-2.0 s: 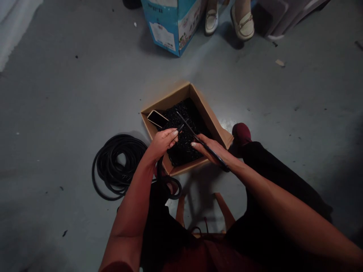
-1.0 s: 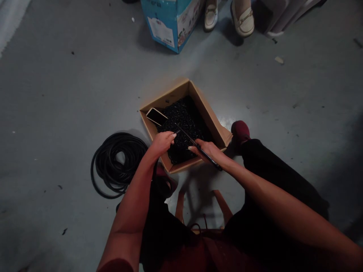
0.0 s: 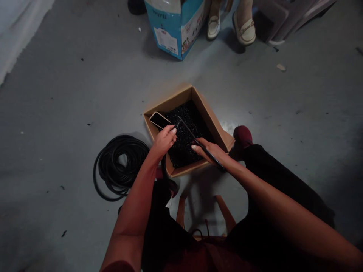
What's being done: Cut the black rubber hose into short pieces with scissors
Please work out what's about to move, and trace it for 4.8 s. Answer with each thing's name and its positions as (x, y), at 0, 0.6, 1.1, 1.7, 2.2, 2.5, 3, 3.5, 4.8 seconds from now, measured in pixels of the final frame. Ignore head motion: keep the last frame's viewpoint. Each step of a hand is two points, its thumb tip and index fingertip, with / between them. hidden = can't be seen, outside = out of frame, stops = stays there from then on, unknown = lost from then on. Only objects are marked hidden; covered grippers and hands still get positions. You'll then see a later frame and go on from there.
large black scissors: (199, 142) (199, 143) (198, 142) (200, 143) (199, 143) (199, 144) (200, 146) (202, 141) (232, 114)
left hand: (176, 130)/(179, 129) (183, 133)/(185, 131) (184, 133)/(187, 132) (185, 135)/(186, 133) (185, 135)/(186, 133) (184, 135)/(187, 134) (184, 136)/(182, 143) (180, 133)/(183, 131) (161, 140)/(161, 139)
right hand: (193, 147)/(192, 143) (191, 149)/(192, 143) (191, 151)/(192, 142) (192, 150)/(193, 145) (194, 148)/(196, 149) (194, 148)/(199, 151) (193, 150)/(200, 152) (196, 146)/(198, 147) (218, 126)/(225, 116)

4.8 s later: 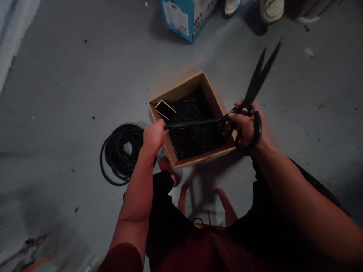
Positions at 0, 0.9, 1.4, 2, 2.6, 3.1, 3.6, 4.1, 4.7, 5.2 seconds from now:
large black scissors: (248, 102) (249, 104) (230, 118) (211, 131) (203, 138) (203, 137) (204, 138) (203, 139) (201, 145) (203, 144)
coiled black rubber hose: (136, 144) (128, 142) (138, 150) (134, 145) stops
left hand: (166, 129)/(166, 128) (160, 142)/(160, 136) (202, 135)/(205, 138) (178, 115)/(181, 120) (180, 121)/(182, 119) (185, 125)/(187, 124) (187, 127)/(189, 126) (187, 129)/(187, 136) (185, 134)/(184, 141) (189, 127)/(185, 138)

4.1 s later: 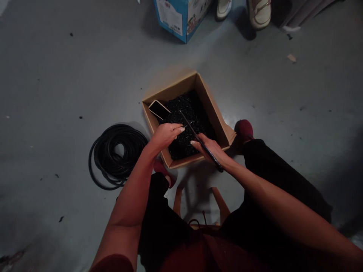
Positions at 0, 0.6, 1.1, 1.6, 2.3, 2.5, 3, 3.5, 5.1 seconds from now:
large black scissors: (199, 139) (198, 145) (199, 144) (217, 120) (226, 113) (222, 116) (203, 131) (203, 134) (195, 149)
coiled black rubber hose: (130, 147) (130, 147) (130, 146) (135, 146) (139, 146) (138, 147) (133, 146) (134, 145) (131, 146)
left hand: (183, 129)/(183, 136) (181, 134)/(180, 141) (185, 126)/(182, 138) (195, 135)/(193, 138) (195, 133)/(196, 127) (192, 130)/(192, 128) (177, 117)/(180, 119) (183, 122)/(185, 120) (179, 138)/(176, 142)
right hand: (192, 143)/(195, 144) (190, 147)/(196, 151) (190, 142)/(196, 149) (202, 128)/(207, 121) (209, 120)/(217, 114) (208, 121)/(213, 116) (195, 137)/(195, 132) (193, 139)/(193, 133) (190, 152)/(193, 155)

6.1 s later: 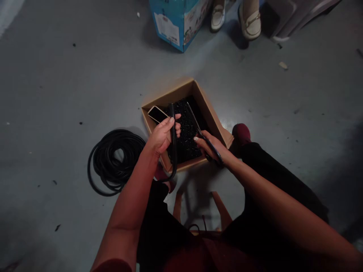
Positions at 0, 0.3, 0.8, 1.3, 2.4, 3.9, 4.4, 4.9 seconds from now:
large black scissors: (201, 134) (203, 134) (198, 140) (198, 140) (196, 149) (201, 136) (199, 140) (198, 142)
left hand: (176, 118)/(182, 115) (178, 125)/(181, 119) (179, 131)/(178, 125) (180, 133)/(180, 127) (177, 139)/(176, 137) (179, 123)/(183, 121) (179, 127)/(181, 124) (178, 130)/(182, 128)
right hand: (194, 139)/(196, 140) (194, 139)/(196, 138) (189, 146)/(193, 141) (189, 146)/(193, 143) (190, 151)/(195, 155) (193, 141)/(194, 138) (190, 147)/(192, 141) (189, 149)/(191, 142)

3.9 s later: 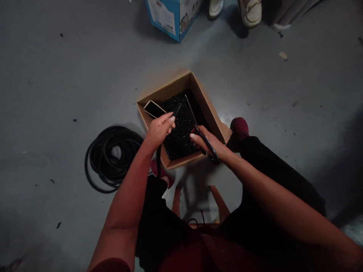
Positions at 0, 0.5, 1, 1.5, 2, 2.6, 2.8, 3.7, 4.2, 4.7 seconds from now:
large black scissors: (199, 131) (196, 135) (195, 137) (194, 138) (196, 140) (194, 143) (193, 144) (192, 150) (207, 124) (205, 125)
left hand: (174, 118)/(179, 116) (175, 122)/(177, 119) (174, 125)/(178, 123) (176, 128)/(180, 128) (178, 130)/(181, 133) (178, 136)/(179, 139) (177, 137)/(178, 140) (172, 137)/(174, 136) (181, 130)/(182, 117) (182, 119)/(186, 121)
right hand: (190, 136)/(191, 133) (187, 142)/(189, 136) (186, 145)/(188, 137) (186, 145)/(188, 139) (187, 143)/(190, 143) (187, 146)/(192, 148) (187, 147)/(192, 149) (186, 152)/(191, 156) (195, 133)/(200, 127) (194, 130)/(198, 127)

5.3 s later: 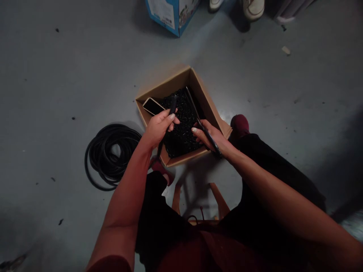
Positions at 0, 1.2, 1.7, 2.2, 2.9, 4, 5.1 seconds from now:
large black scissors: (201, 125) (194, 134) (195, 137) (194, 141) (195, 136) (194, 133) (195, 138)
left hand: (174, 115)/(180, 112) (175, 124)/(175, 118) (176, 126)/(176, 121) (174, 131)/(173, 130) (179, 122)/(179, 119) (174, 117)/(177, 115) (179, 125)/(181, 123)
right hand: (192, 130)/(194, 127) (185, 142)/(190, 134) (188, 139)/(191, 140) (187, 144)/(190, 146) (187, 137)/(191, 142) (186, 140)/(187, 134) (188, 141)/(190, 140)

